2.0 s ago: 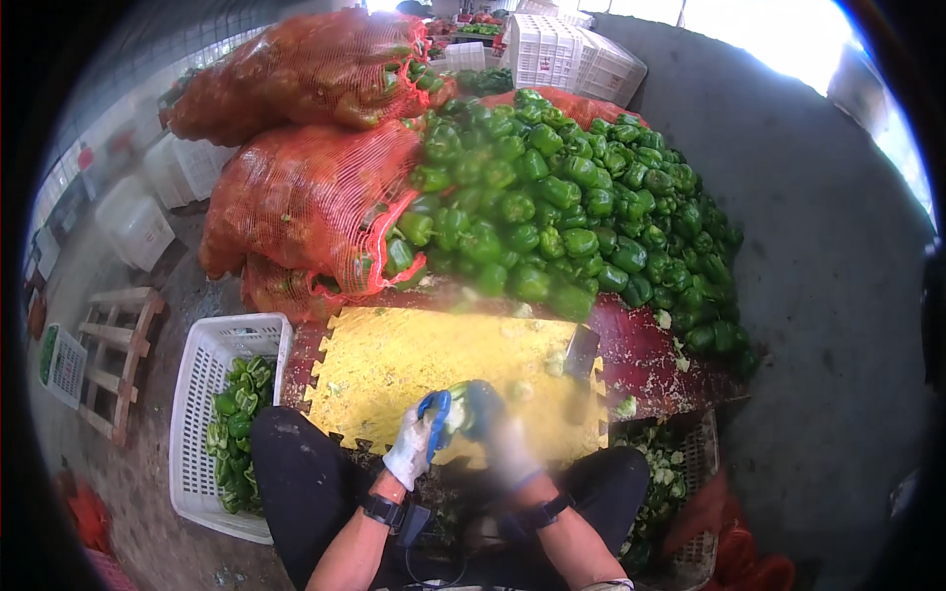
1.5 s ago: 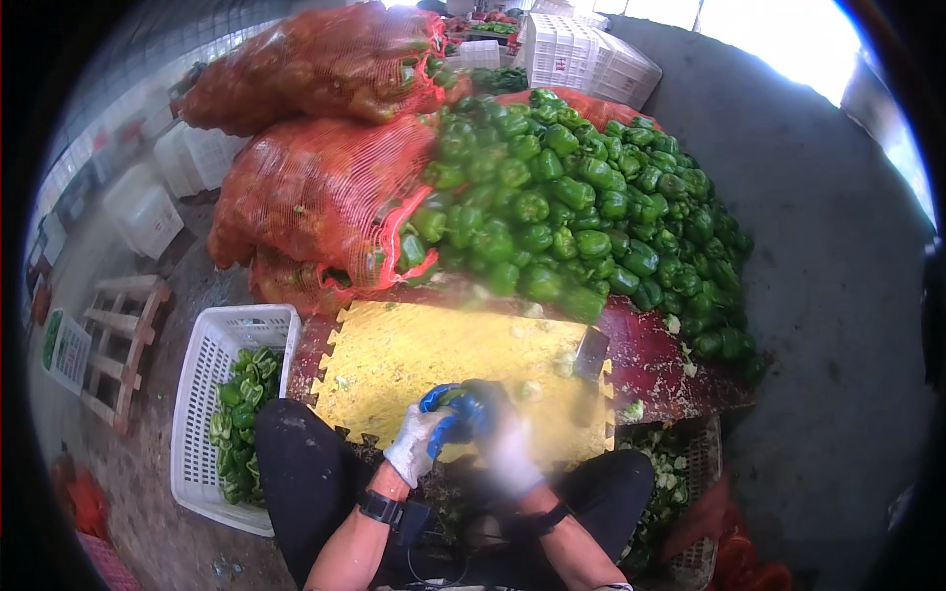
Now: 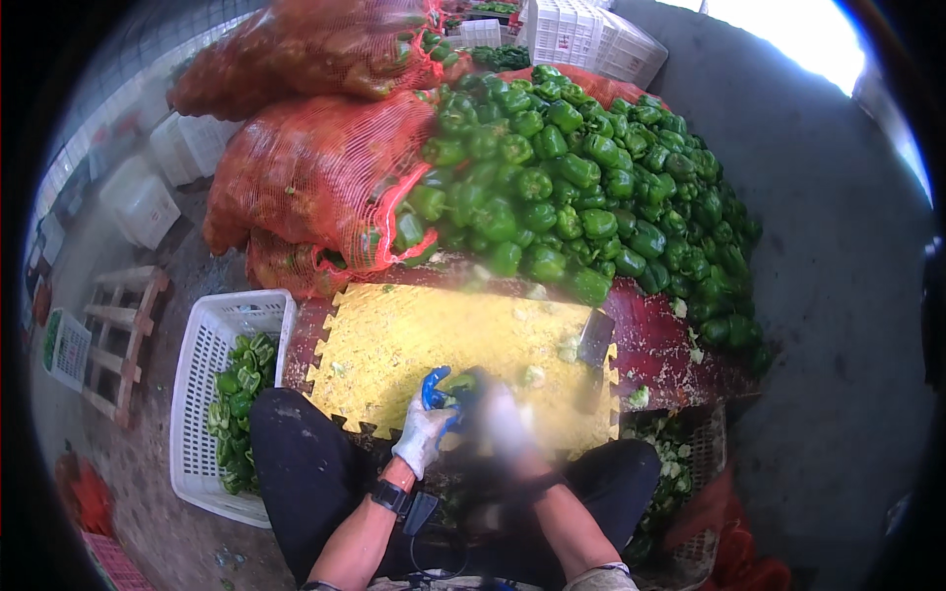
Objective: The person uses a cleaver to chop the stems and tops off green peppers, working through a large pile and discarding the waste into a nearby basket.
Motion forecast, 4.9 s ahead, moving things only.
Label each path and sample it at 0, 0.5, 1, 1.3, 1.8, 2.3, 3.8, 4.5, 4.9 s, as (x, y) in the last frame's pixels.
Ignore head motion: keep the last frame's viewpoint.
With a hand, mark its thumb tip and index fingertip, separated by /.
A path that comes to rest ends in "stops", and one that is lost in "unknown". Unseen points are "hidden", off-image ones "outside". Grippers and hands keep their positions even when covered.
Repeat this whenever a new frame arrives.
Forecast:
cleaver: (593, 355) (593, 355) (595, 345) (622, 332) (679, 339) stops
yellow foam mat: (463, 365) (463, 365) (463, 365) (463, 365) (463, 365) (463, 365) (472, 381) (488, 374) (350, 344)
green pepper: (460, 390) (369, 346) hidden hidden hidden hidden hidden hidden hidden
pepper core scraps: (532, 378) (532, 378) (532, 378) (532, 378) (542, 383) (643, 405) hidden hidden hidden
left hand: (455, 411)/(447, 372) (422, 391)/(414, 369) (470, 407)/(454, 370) (522, 461)/(505, 389) (531, 428)/(518, 367) (607, 416)/(609, 373) (552, 337)/(549, 306) (501, 319)/(507, 285) (424, 283)/(421, 244)
right hand: (457, 399)/(463, 382) (365, 375)/(380, 328) (578, 384)/(594, 348) (629, 355)/(645, 329) (535, 336)/(535, 305) (656, 408)/(656, 401) (682, 373)/(691, 348) (684, 371)/(689, 348) (571, 354)/(567, 327)

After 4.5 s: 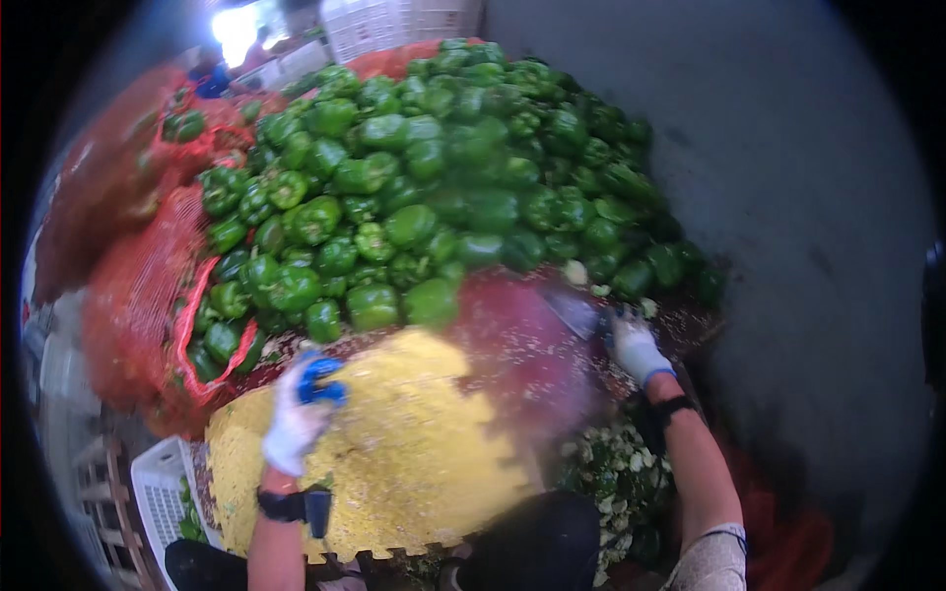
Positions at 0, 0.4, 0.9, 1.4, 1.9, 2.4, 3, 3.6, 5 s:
cleaver: (579, 316) (579, 316) (579, 316) (579, 316) (573, 318) (572, 310) (401, 424) (433, 411) (433, 411)
yellow foam mat: (372, 446) (223, 482) (375, 456) (363, 441) stops
green pepper: (432, 301) (432, 301) (432, 301) (432, 301) (410, 285) (366, 409) (331, 476) (334, 473) (312, 487)
left hand: (331, 403)/(318, 363) (213, 422)/(197, 379) (389, 380)/(382, 358) (404, 351)/(383, 326) (441, 319)/(421, 276) (377, 406)/(352, 374) (316, 443)/(336, 441) (326, 464)/(343, 443) (295, 476)/(309, 447)
right hand: (610, 340)/(607, 307) (438, 399)/(420, 369) (554, 436)/(536, 410) (631, 355)/(641, 326) (615, 351)/(626, 320) (600, 368)/(609, 332) (388, 489)/(357, 413) (333, 493)/(330, 440) (334, 428)/(327, 392)

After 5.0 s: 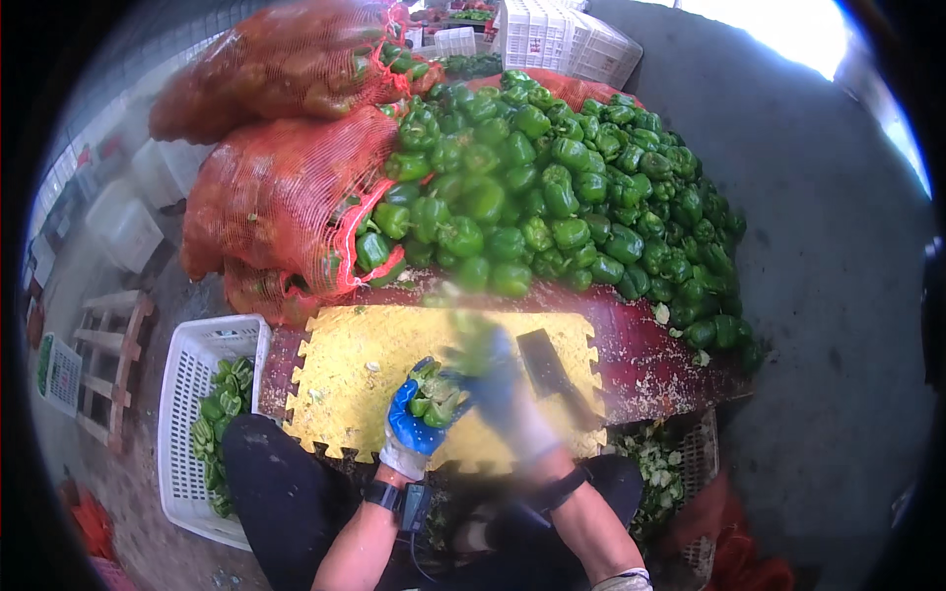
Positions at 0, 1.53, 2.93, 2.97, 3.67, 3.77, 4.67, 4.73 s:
green pepper: (436, 396) (441, 398) (448, 403) (442, 404) (383, 370) (297, 355) hidden hidden
green pepper: (510, 279) (510, 279) (510, 279) (510, 279) (510, 279) (510, 279) (513, 290) (519, 298)
left hand: (414, 384)/(435, 365) (441, 390)/(456, 366) (436, 376)/(436, 369) (430, 376)/(430, 369) (378, 357)/(354, 324) (288, 347)/(262, 313) (491, 351)/(485, 334) (481, 341)/(472, 321)
right hand: (496, 350)/(482, 325) (450, 396)/(449, 380) (453, 390)/(456, 369) (453, 385)/(457, 367) (582, 392)/(585, 363) (640, 416)/(648, 386) (507, 309)/(539, 277) (508, 316)/(532, 281)

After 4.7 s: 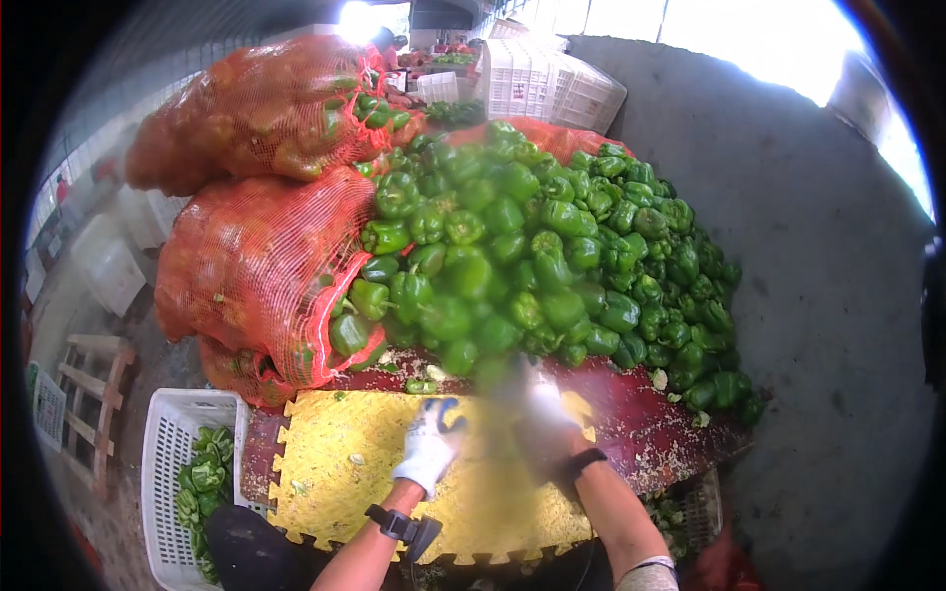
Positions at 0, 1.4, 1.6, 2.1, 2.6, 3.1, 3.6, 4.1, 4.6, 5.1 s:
green pepper: hidden (417, 500) (424, 493) (423, 489) (417, 485) (415, 505) (414, 490) (415, 474) (417, 492) (391, 490)
green pepper: (498, 374) (469, 414) (469, 414) (469, 414) (469, 414) (469, 414) (476, 409) (491, 370) stops
left hand: (460, 428)/(449, 406) (423, 517)/(397, 473) (437, 520)/(409, 478) (430, 512)/(413, 478) (423, 508)/(411, 478) (427, 515)/(418, 491) (421, 506)/(399, 475) (422, 502)/(407, 465) (400, 478)/(402, 471) (372, 468)/(378, 462)
right hand: (487, 393)/(511, 354) (429, 507)/(428, 478) (434, 509)/(432, 471) (423, 487)/(423, 462) (414, 469)/(420, 461) (420, 453)/(425, 454) (459, 427)/(460, 422) (421, 487)/(432, 449) (419, 501)/(422, 477) (434, 469)/(435, 446)

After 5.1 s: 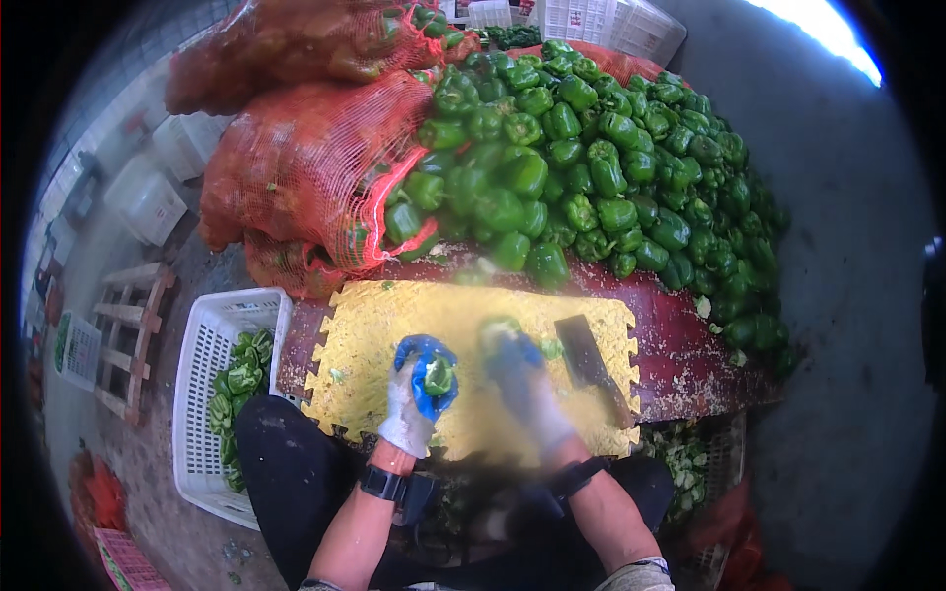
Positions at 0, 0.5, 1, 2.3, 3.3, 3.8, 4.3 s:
green pepper: (438, 375) (459, 374) (456, 384) (471, 377) (468, 325) (275, 331) hidden
left hand: (422, 351)/(428, 346) (429, 351)/(424, 329) (438, 367)/(442, 358) (485, 379)/(479, 362) (462, 324)/(473, 316) (254, 333)/(266, 316) (400, 324)/(408, 308)
right hand: (483, 356)/(487, 335) (458, 394)/(470, 349) (472, 393)/(471, 368) (510, 360)/(506, 345) (522, 339)/(532, 311) (486, 307)/(502, 276) (543, 292)/(562, 268)

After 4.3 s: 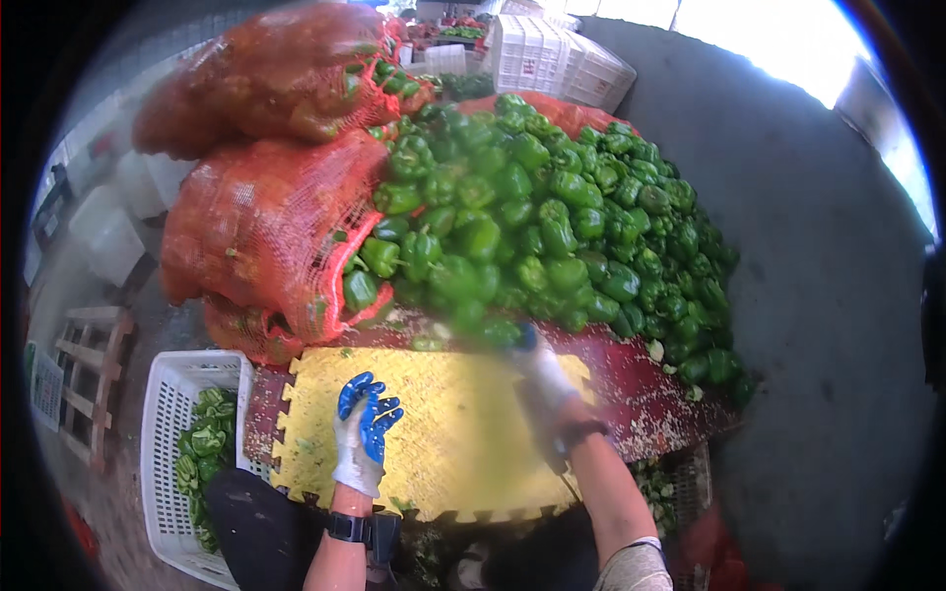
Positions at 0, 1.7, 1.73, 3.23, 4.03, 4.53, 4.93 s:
cleaver: hidden (474, 430) (474, 429) (557, 356) (453, 411) (450, 427) (444, 429)
green pepper: (503, 332) (446, 435) (446, 434) (484, 412) stops
green pepper: hidden hidden hidden (437, 283) (420, 430) stops
left hand: (361, 395)/(367, 377) (437, 434)/(428, 415) (438, 434)/(428, 416) (445, 325)/(452, 277) (421, 437)/(393, 422) stops
right hand: (497, 352)/(514, 326) (516, 469)/(508, 452) (514, 470)/(505, 453) (551, 416)/(560, 395) (477, 460)/(483, 432) (487, 483)/(490, 448) (475, 479)/(471, 440)

